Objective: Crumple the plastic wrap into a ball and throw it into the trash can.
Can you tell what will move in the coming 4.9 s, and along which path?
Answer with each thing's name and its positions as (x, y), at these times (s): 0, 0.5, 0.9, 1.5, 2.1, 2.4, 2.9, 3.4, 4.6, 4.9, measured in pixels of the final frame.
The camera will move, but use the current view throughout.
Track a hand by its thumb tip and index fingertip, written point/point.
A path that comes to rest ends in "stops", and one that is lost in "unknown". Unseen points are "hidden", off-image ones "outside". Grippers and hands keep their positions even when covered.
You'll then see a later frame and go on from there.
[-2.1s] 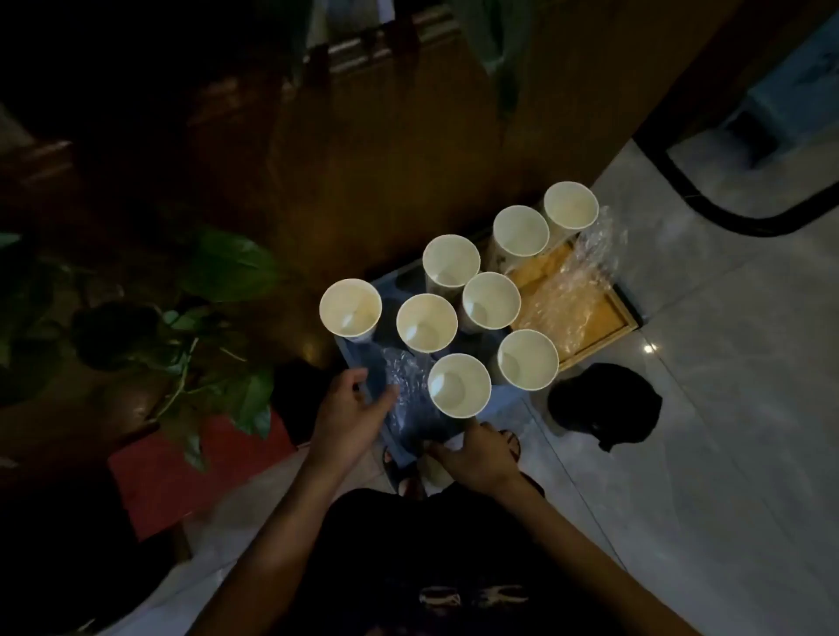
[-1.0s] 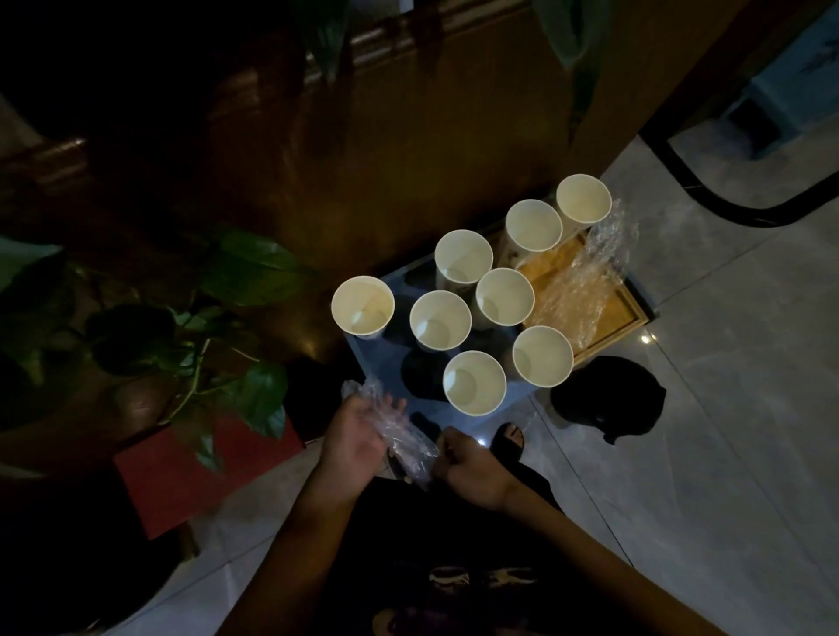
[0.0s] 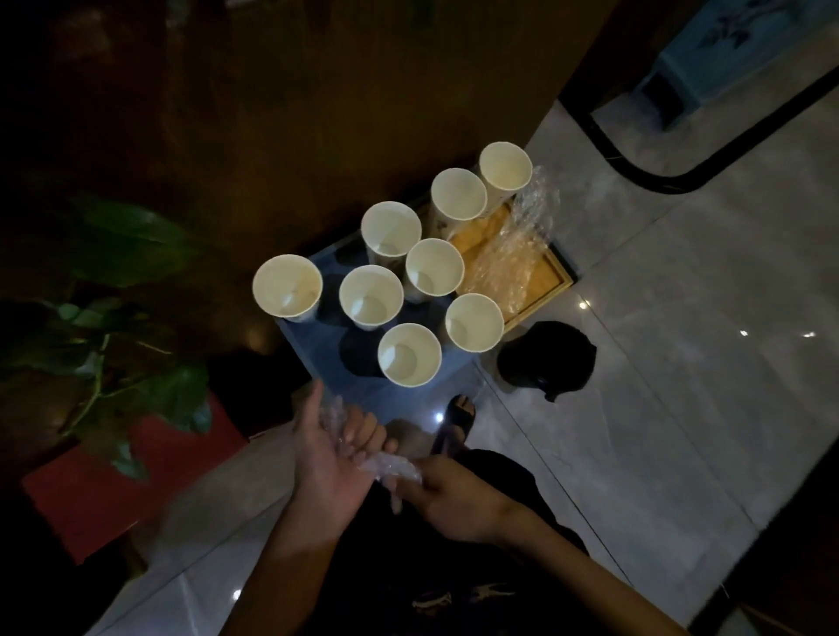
small clear plastic wrap: (376, 463) (490, 470) (626, 495) (674, 437) (633, 425) (612, 428) hidden hidden (523, 364) (523, 364)
left hand: (338, 379)/(348, 436) (521, 396)/(522, 447) (727, 428)/(720, 461) (796, 443)/(803, 440) (737, 411)/(716, 388) (682, 416)/(684, 403) (590, 382)/(581, 367) (549, 376)/(547, 344) (553, 365)/(547, 350) (569, 378)/(558, 371)
right hand: (387, 473)/(386, 499) (540, 476)/(543, 522) (708, 499)/(723, 532) (788, 404)/(790, 419) (728, 372)/(702, 366) (693, 367)/(693, 394) (593, 377)/(594, 396) (572, 363)/(577, 366) (590, 375)/(590, 377) (627, 378)/(625, 385)

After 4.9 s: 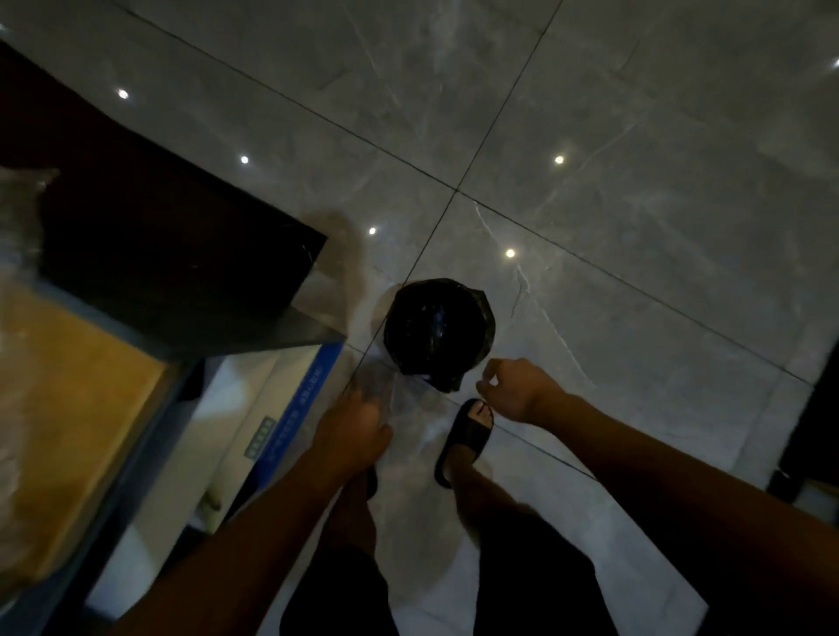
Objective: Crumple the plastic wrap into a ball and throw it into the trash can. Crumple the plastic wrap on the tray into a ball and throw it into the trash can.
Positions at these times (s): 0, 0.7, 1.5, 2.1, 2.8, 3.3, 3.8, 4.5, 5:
large clear plastic wrap: (16, 328) (16, 328) (16, 328) (15, 334) (114, 360) (166, 349) (164, 320) (176, 370) (185, 427)
left hand: (389, 421)/(380, 407) (379, 592)/(367, 585) (51, 558)/(68, 520) outside (33, 447)/outside (32, 436)/(25, 428) (13, 409)/(34, 427) outside outside/(47, 388)
right hand: (478, 379)/(487, 383) (523, 481)/(523, 479) (164, 429)/(196, 389) outside (82, 288)/outside (106, 287)/(58, 250) (36, 248)/(59, 239) (148, 349)/(128, 377) (67, 510)/(100, 510)

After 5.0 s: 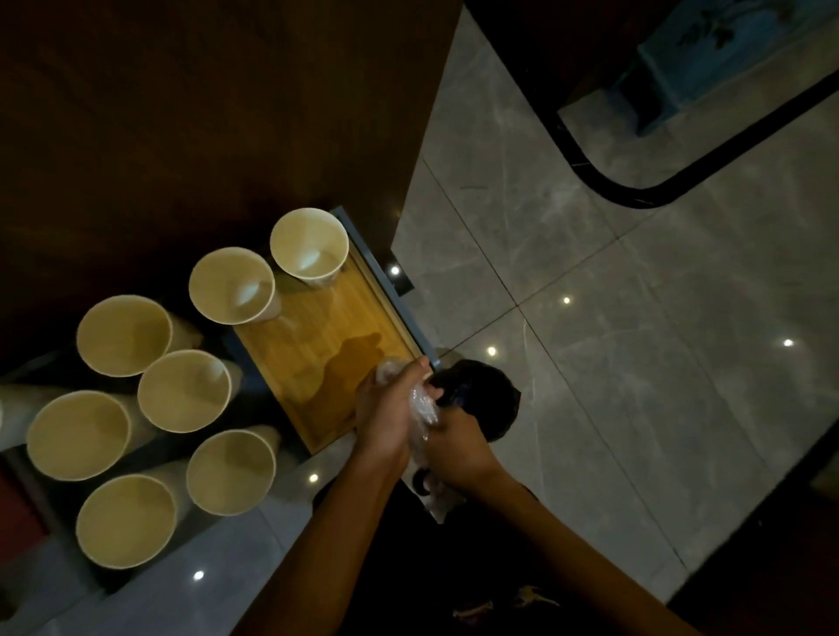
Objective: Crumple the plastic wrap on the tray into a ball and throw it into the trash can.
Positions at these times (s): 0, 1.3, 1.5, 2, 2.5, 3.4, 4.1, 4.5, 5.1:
large clear plastic wrap: (418, 409) (528, 614) (534, 604) (537, 579) (526, 595) (504, 625) (459, 549) (457, 553) hidden
left hand: (431, 362)/(425, 373) (543, 633)/(549, 614) (552, 632)/(546, 584) (569, 634)/(556, 574) (542, 625)/(535, 541) outside/(523, 590) outside/(453, 544) outside/(479, 556) (544, 542)/(527, 492)
right hand: (414, 432)/(413, 438) (547, 594)/(540, 581) (548, 602)/(540, 571) (542, 591)/(513, 564) (550, 582)/(493, 594) (520, 545)/(521, 579) (475, 525)/(466, 493) (472, 529)/(462, 482) (543, 469)/(522, 485)

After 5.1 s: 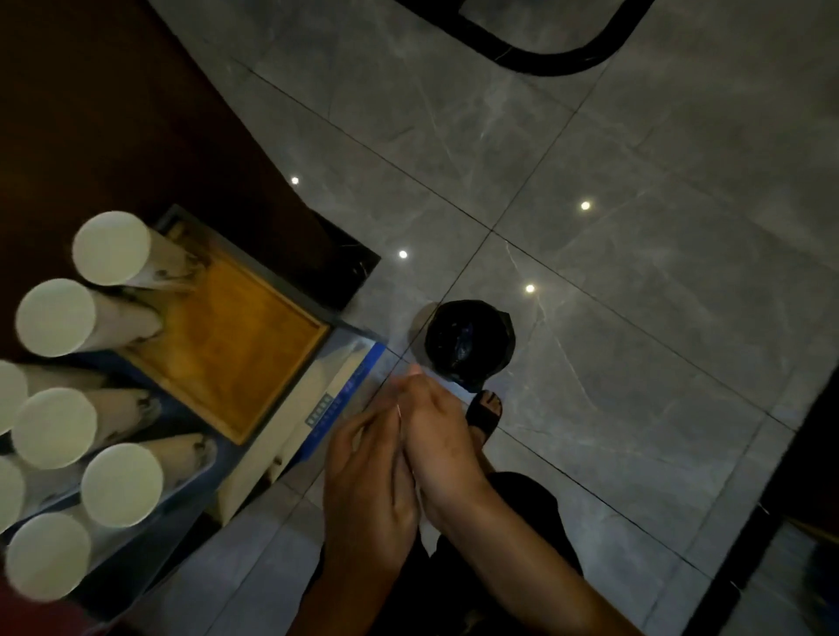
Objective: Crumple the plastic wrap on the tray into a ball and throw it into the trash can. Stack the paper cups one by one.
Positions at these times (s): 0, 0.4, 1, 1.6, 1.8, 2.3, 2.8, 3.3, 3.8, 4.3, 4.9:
large clear plastic wrap: hidden hidden hidden hidden hidden (473, 356) (461, 343) stops
left hand: (411, 444)/(400, 401) (503, 423)/(510, 398) (486, 379)/(483, 376) (455, 372)/(456, 372) (455, 365)/(454, 368) (446, 356)/(440, 342) (449, 359)/(443, 347) (429, 364)/(423, 353) (392, 454)/(387, 447) (355, 544)/(351, 549) (345, 590)/(351, 589)
right hand: (413, 371)/(387, 395) (501, 365)/(482, 384) (482, 341)/(478, 360) (459, 355)/(462, 362) (461, 352)/(464, 355) (469, 335)/(473, 338) (469, 321)/(486, 324) (483, 368)/(485, 371) (461, 424)/(461, 432) (431, 484)/(439, 489) (423, 495)/(436, 491)

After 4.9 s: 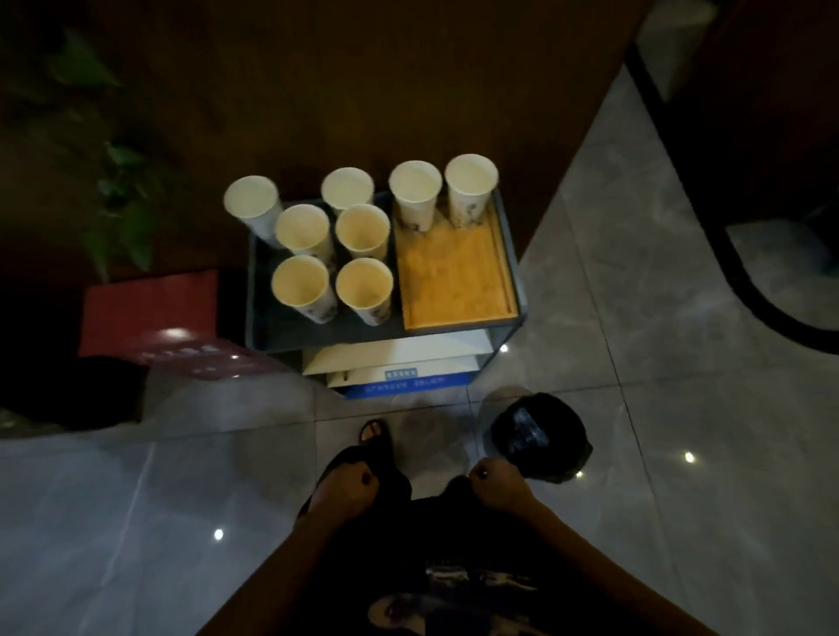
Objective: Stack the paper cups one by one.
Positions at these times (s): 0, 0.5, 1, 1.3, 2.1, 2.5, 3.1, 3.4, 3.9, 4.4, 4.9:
white printed paper cup: (305, 288) (305, 288) (305, 288) (305, 288) (305, 288) (305, 288) (292, 300) (293, 303) (296, 295) (293, 283) (294, 283)
white printed paper cup: (366, 290) (366, 290) (366, 290) (366, 290) (366, 290) (368, 290) (358, 287) (351, 271) (371, 248) (368, 243) (370, 250)
left hand: (373, 476)/(370, 483) (317, 428)/(314, 437) (283, 366)/(290, 367) (291, 346)/(284, 328) (317, 326)/(310, 261) (308, 324)/(299, 266) (302, 324)/(286, 267) (308, 329)/(269, 262) (311, 322)/(275, 265) (306, 301)/(281, 258) (303, 284)/(293, 257)
right hand: (474, 474)/(479, 484) (390, 398)/(392, 408) (354, 355)/(365, 369) (346, 298)/(359, 302) (326, 316)/(373, 255) (340, 321)/(386, 267) (345, 295)/(378, 260) (358, 230)/(372, 234) (377, 190)/(376, 211) (387, 173)/(370, 198) (382, 176)/(380, 206)

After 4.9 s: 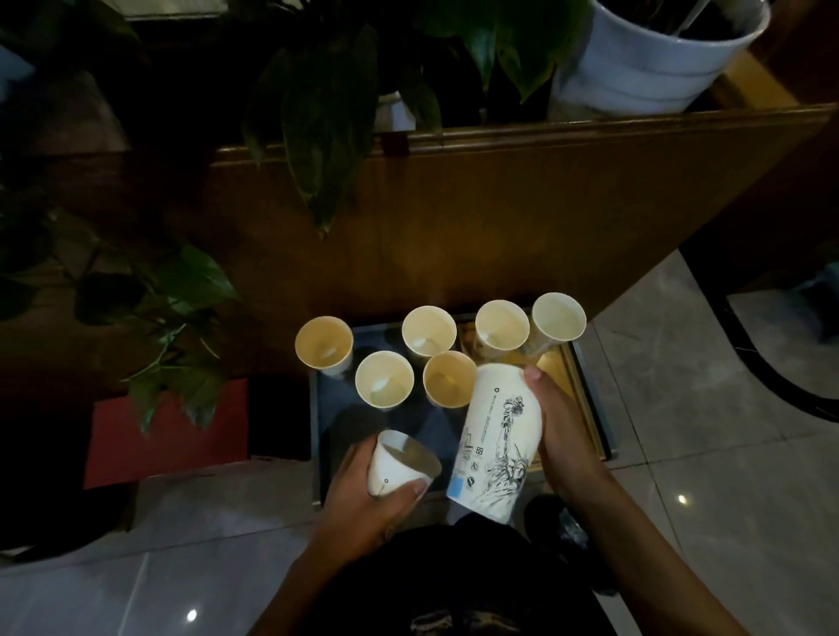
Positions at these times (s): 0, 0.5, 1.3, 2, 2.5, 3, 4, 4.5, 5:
white printed paper cup: (400, 468) (426, 491) (433, 494) (433, 483) (410, 486) hidden hidden hidden (419, 465)
white printed paper cup: (497, 442) (496, 421) (481, 454) (457, 455) (410, 457) hidden hidden hidden (418, 458)
left hand: (426, 488)/(395, 434) (453, 512)/(417, 434) (480, 530)/(430, 431) (484, 510)/(436, 429) (445, 500)/(412, 436) (412, 476)/(401, 451) (433, 469)/(427, 453) (422, 474)/(404, 451) (449, 485)/(408, 443)
right hand: (520, 371)/(498, 382) (552, 384)/(522, 364) (499, 413)/(480, 401) (446, 429)/(430, 418) (394, 436)/(395, 418) (381, 450)/(395, 436) (383, 449)/(401, 446) (377, 454)/(396, 434) (446, 381)/(466, 345)

